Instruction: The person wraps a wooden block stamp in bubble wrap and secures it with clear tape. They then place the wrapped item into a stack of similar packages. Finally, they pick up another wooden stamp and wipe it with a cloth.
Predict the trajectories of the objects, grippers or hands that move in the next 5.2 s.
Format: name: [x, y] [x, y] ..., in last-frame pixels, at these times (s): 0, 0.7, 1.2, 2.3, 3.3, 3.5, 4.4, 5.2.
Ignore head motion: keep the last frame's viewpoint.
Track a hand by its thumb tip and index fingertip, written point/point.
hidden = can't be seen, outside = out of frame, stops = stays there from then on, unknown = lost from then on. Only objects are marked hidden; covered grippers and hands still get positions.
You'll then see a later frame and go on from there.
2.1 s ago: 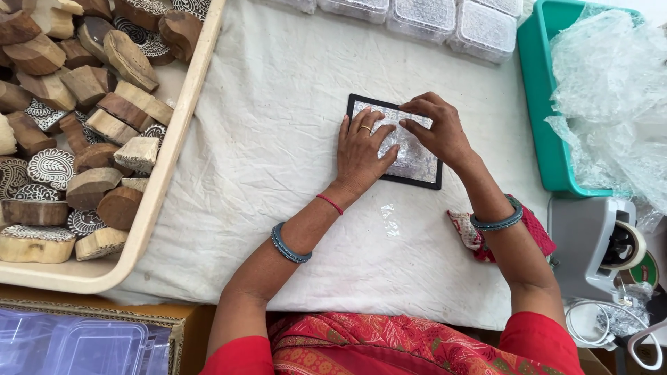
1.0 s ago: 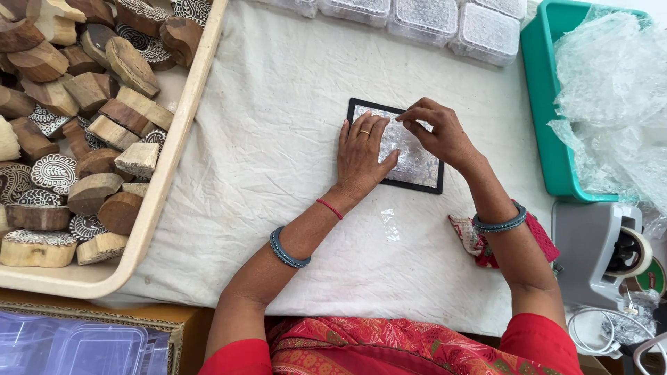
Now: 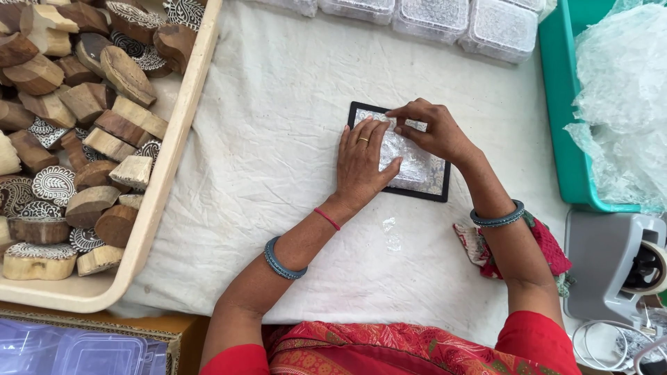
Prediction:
strip of clear tape: hidden hidden hidden hidden [651, 308] outside hidden [395, 147]
left hand: [402, 161]/[389, 125] [403, 161]/[383, 112] [404, 163]/[384, 113] [398, 167]/[383, 129] [399, 167]/[380, 160] [398, 168]/[380, 161] [399, 160]/[386, 148] [400, 162]/[385, 148]
right hand: [397, 130]/[389, 113] [398, 127]/[394, 128] [391, 142]/[386, 135] outside [659, 320]/[657, 322] outside [626, 309]/[629, 311] [399, 148]/[407, 156]

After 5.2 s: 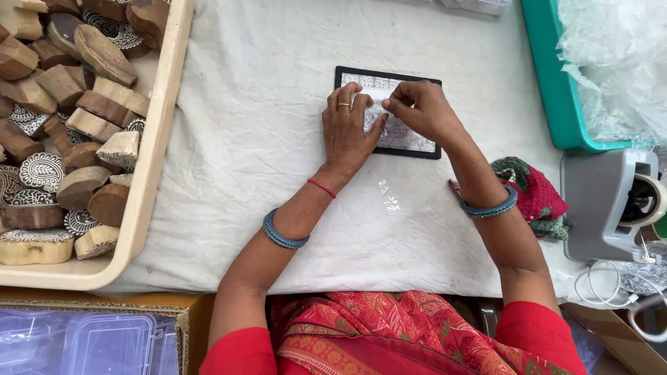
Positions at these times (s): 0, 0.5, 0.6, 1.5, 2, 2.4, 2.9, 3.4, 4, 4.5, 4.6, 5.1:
bubble-wrapped plastic stamp box: [375, 117] [376, 118] [378, 118] [380, 115] [378, 116] [378, 117] [386, 119] [393, 112] [387, 109] [384, 106] [385, 106] [393, 109]
strip of clear tape: [379, 104] [384, 105] [381, 102] [367, 114] [372, 117] hidden hidden hidden hidden hidden hidden hidden
left hand: [387, 119]/[370, 106] [381, 111]/[370, 108] [364, 103]/[368, 105] [358, 115]/[358, 83] [362, 117]/[360, 84] [363, 117]/[362, 86] [363, 116]/[361, 86] [349, 87]/[351, 92] [344, 87]/[335, 62] [358, 104]/[346, 69] [359, 103]/[347, 70] [354, 92]/[341, 67]
right hand: [383, 104]/[393, 112] [391, 103]/[396, 110] [391, 102]/[397, 110] [367, 118]/[383, 122] [382, 121]/[384, 111] [380, 125]/[394, 117] [403, 129]/[423, 133] [413, 119]/[424, 102] [422, 119]/[431, 97] [390, 115]/[408, 82] [390, 115]/[407, 83] [383, 144]/[422, 78]

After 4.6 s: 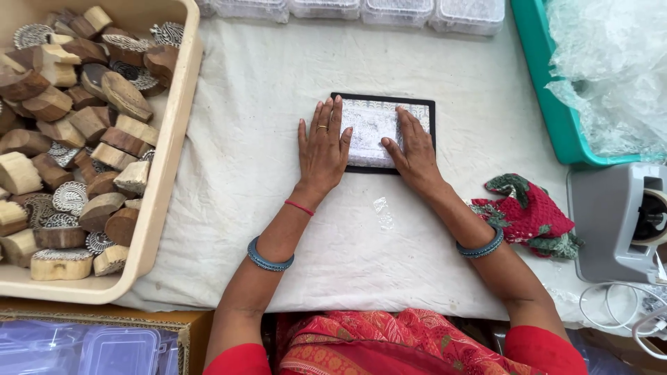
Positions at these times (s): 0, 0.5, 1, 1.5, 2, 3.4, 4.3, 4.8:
bubble-wrapped plastic stamp box: [370, 133] [378, 136] [374, 127] [368, 127] [362, 127] outside outside hidden
left hand: [350, 131]/[338, 100] [344, 120]/[333, 99] [344, 120]/[342, 112] [344, 123]/[337, 109] [336, 115]/[338, 105] [342, 112]/[341, 101] [348, 105]/[350, 98] [356, 121]/[359, 109]
right hand: [382, 140]/[399, 109] [376, 168]/[410, 105] [373, 160]/[411, 94] [389, 138]/[392, 117] [387, 140]/[387, 129] outside outside [418, 107]/[415, 103]

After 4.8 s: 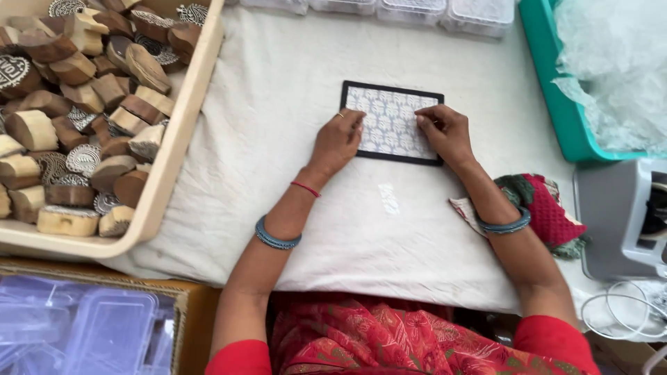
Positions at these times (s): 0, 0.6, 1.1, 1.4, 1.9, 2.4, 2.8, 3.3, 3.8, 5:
leaf-shaped carved wooden stamp: [147, 142] [147, 142] [147, 142] [147, 142] [147, 142] [147, 142] [147, 142] [129, 153] [116, 118] [395, 116]
red, green and white cloth: [532, 214] [532, 214] [532, 214] [532, 214] [532, 214] [532, 214] [532, 214] [532, 214] [532, 214] [494, 170]
rounded carved wooden stamp: [113, 172] [113, 172] [113, 172] [113, 172] [113, 172] [86, 191] [54, 189] hidden hidden [94, 175]
left hand: [360, 128]/[363, 117] [344, 248]/[344, 218] outside outside outside [83, 215]/[64, 180] [46, 189]/outside [127, 190]/[112, 135] [128, 108]/[114, 98] [391, 96]/[406, 100]
right hand: [419, 117]/[417, 114] [406, 142]/[411, 144] [403, 146]/[408, 144] [401, 152]/[405, 147] [403, 157]/[403, 150] [406, 157]/[405, 149] [407, 154]/[406, 146] [408, 154]/[407, 146] [411, 154]/[410, 148] [499, 136]/[505, 132]

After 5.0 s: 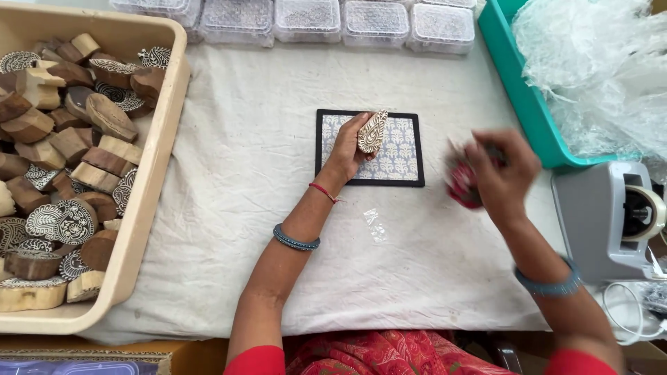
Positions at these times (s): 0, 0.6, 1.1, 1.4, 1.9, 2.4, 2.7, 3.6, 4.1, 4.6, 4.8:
red, green and white cloth: [469, 175] [358, 159] [352, 155] [354, 157] [370, 153] [355, 167] [367, 162] [354, 174] [375, 162] [370, 168] [370, 168]
left hand: [365, 114]/[380, 116] [360, 116]/[373, 114] [362, 118]/[376, 119] [363, 115]/[373, 117] [358, 111]/[371, 115] [350, 109]/[360, 112] [361, 113]/[371, 119] [352, 109]/[363, 117] [364, 109]/[382, 114] [355, 110]/[372, 115] [351, 109]/[370, 112]
right hand: [469, 143]/[474, 139] [362, 134]/[362, 118] [358, 134]/[358, 126] [362, 136]/[366, 131] [380, 126]/[385, 112] [355, 167]/[350, 158] [370, 150]/[368, 144] [362, 167]/[359, 164] [379, 138]/[386, 120] [369, 151]/[370, 138] [371, 148]/[374, 140]

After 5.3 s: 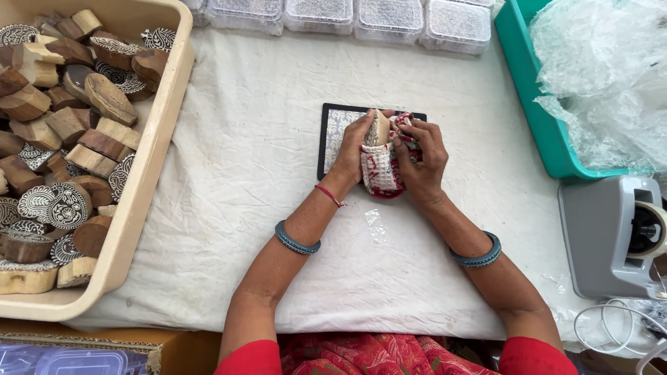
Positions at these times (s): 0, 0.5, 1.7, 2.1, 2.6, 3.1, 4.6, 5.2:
leaf-shaped carved wooden stamp: [378, 129] [365, 127] [391, 117] [390, 120] [367, 125] [379, 144] [373, 142] [379, 139]
red, green and white cloth: [387, 166] [368, 176] [376, 165] [392, 161] [372, 173] [384, 174] [391, 165] [376, 182]
left hand: [367, 110]/[391, 110] [355, 107]/[372, 102] [373, 115]/[382, 110] [371, 113]/[382, 117] [355, 109]/[362, 98] [368, 115]/[388, 126] [359, 112]/[380, 123] [365, 115]/[380, 129]
right hand: [395, 138]/[401, 127] [369, 160]/[373, 144] [386, 158]/[378, 144] [410, 132]/[414, 122] [384, 166]/[379, 157] [390, 148]/[392, 139] [398, 143]/[402, 136] [380, 182]/[374, 165]

